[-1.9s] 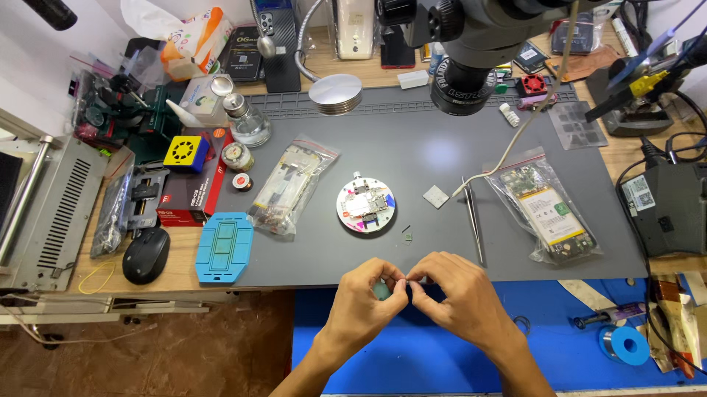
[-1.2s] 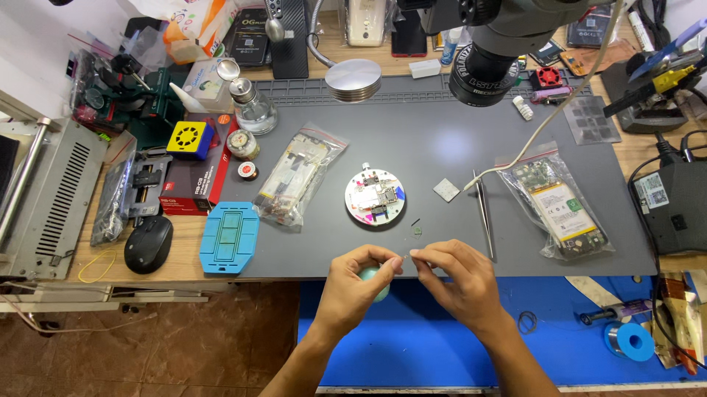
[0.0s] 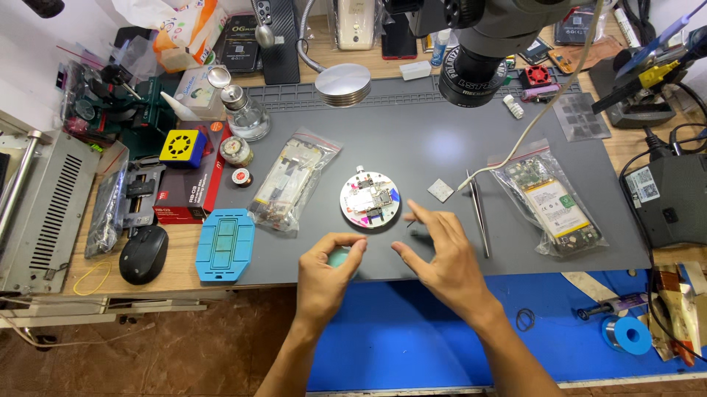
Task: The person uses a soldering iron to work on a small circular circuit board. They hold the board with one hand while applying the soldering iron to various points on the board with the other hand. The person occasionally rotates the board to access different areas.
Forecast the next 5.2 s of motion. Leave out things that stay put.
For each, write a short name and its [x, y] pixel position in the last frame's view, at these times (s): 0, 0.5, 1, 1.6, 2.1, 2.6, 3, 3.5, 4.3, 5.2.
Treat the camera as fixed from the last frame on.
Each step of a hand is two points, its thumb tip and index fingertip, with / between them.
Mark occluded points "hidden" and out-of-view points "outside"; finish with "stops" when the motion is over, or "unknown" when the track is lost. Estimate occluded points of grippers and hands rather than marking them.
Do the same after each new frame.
round white holder with circuit board: [369, 201] [368, 208] [369, 235] [369, 237] [365, 231] [366, 237] [365, 236] [363, 237] [369, 238] [339, 237]
small green spool of desoldering wick: [339, 259] [315, 253] [322, 264] [301, 251] [305, 247] [308, 248] [300, 248] [304, 250] [305, 250] [265, 278]
left hand: [362, 244]/[365, 243] [334, 232]/[338, 231] [317, 235]/[320, 247] [326, 236]/[329, 230] [328, 232]/[334, 226] [333, 232]/[334, 228] [323, 233]/[325, 232] [329, 238]/[330, 233] [331, 238]/[333, 232] [286, 255]/[286, 252]
right hand: [396, 247]/[409, 203] [358, 236]/[386, 173] [404, 252]/[418, 211] [345, 270]/[382, 201] [348, 276]/[364, 193] [351, 282]/[368, 194] [362, 266]/[369, 205] [362, 263]/[363, 206] [370, 267]/[362, 205] [418, 236]/[414, 230]

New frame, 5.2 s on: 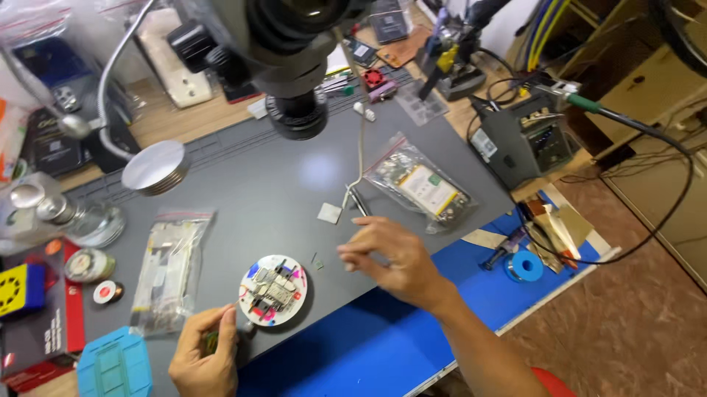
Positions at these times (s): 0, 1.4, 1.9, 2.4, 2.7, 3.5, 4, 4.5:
round white holder with circuit board: [273, 291] [273, 291] [273, 291] [273, 291] [273, 291] [357, 227] [333, 232] [316, 245]
small green spool of desoldering wick: [210, 343] [212, 301] hidden hidden hidden [305, 247] [287, 251] [270, 260]
green and black soldering iron: [594, 108] outside [692, 143] outside outside [446, 232] [351, 205] [318, 204]
left hand: [228, 311]/[227, 308] [232, 273]/[231, 270] [223, 263]/[222, 259] [235, 264]/[233, 260] [234, 266]/[231, 264] [330, 229]/[332, 225] [305, 231]/[306, 230] [292, 242]/[292, 243]
right hand: [348, 256]/[342, 253] [694, 142]/[683, 149] [637, 140]/[638, 138] [671, 143]/[666, 144] outside/[703, 169] [441, 242]/[449, 229] [372, 225]/[360, 209] [352, 238]/[347, 212]

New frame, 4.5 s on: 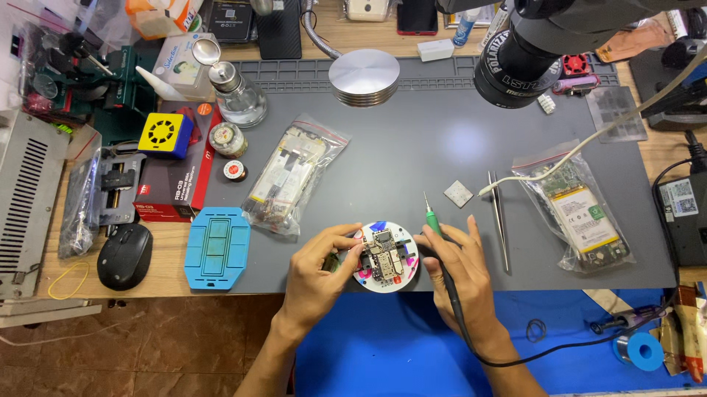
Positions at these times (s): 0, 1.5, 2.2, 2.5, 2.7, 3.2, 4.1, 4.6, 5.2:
round white holder with circuit board: [384, 257] [377, 284] stops
small green spool of desoldering wick: [333, 262] [341, 298] stops
green and black soldering iron: [439, 239] [427, 297] stops
left hand: [358, 248]/[358, 248] [363, 282]/[362, 277] [363, 280]/[362, 273] stops
right hand: [428, 260]/[428, 230] [428, 298]/[424, 288] stops

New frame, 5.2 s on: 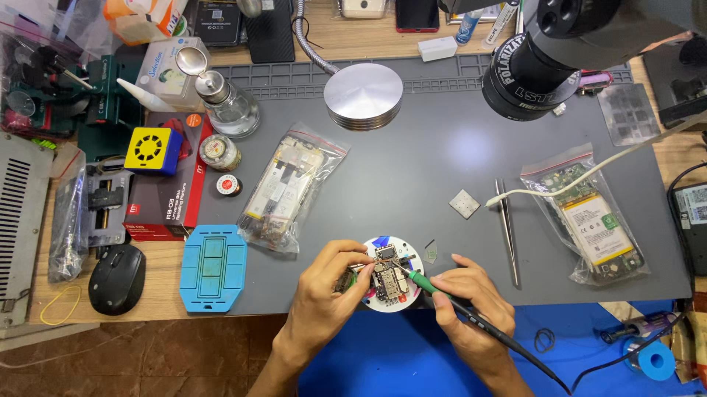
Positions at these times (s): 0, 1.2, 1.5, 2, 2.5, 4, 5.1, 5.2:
small green spool of desoldering wick: [347, 281] [349, 282] [349, 282] [349, 282] [348, 281] [320, 303] [310, 318] [310, 320]
green and black soldering iron: [439, 293] [440, 294] [440, 294] [440, 294] [438, 293] [444, 253] [411, 264] [414, 260]
left hand: [368, 267]/[369, 262] [371, 268]/[372, 263] [372, 268]/[372, 263] [372, 268]/[372, 263] [370, 267]/[370, 261] [341, 283]/[341, 279] [332, 300]/[334, 296] [332, 301]/[333, 297]
right hand: [437, 292]/[434, 285] [439, 294]/[437, 287] [440, 293]/[437, 286] [439, 293]/[437, 286] [438, 292]/[435, 285] [417, 297]/[422, 248] [364, 311]/[391, 260] [368, 309]/[392, 255]

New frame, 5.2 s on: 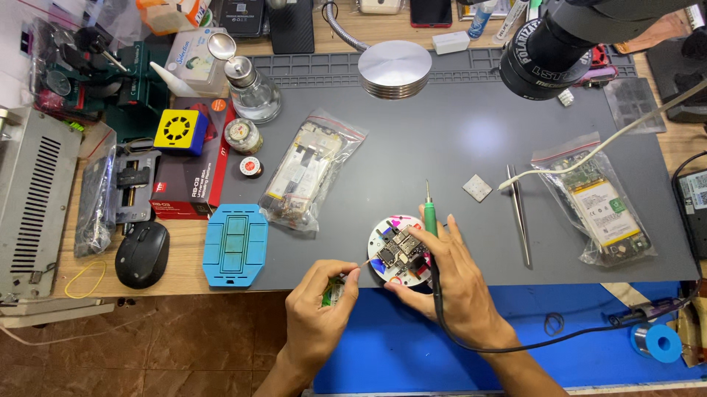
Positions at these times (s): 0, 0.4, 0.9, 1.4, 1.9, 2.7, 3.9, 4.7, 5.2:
small green spool of desoldering wick: [333, 291] [350, 298] [351, 293] [353, 295] [357, 289] [360, 284] [364, 286] stops
green and black soldering iron: [432, 236] [438, 226] [474, 238] [480, 243] [481, 253] [447, 290] [430, 289] stops
left hand: [353, 274]/[354, 270] [371, 281]/[369, 276] [376, 277]/[375, 272] [385, 279]/[380, 271] [382, 276]/[380, 263] [381, 270]/[381, 268] [384, 271]/[384, 268] stops
right hand: [387, 285]/[412, 229] [403, 289]/[414, 221] [468, 261]/[467, 232] [470, 263]/[469, 238] [484, 275]/[479, 249] [446, 298]/[446, 283] [425, 298]/[425, 283] stops

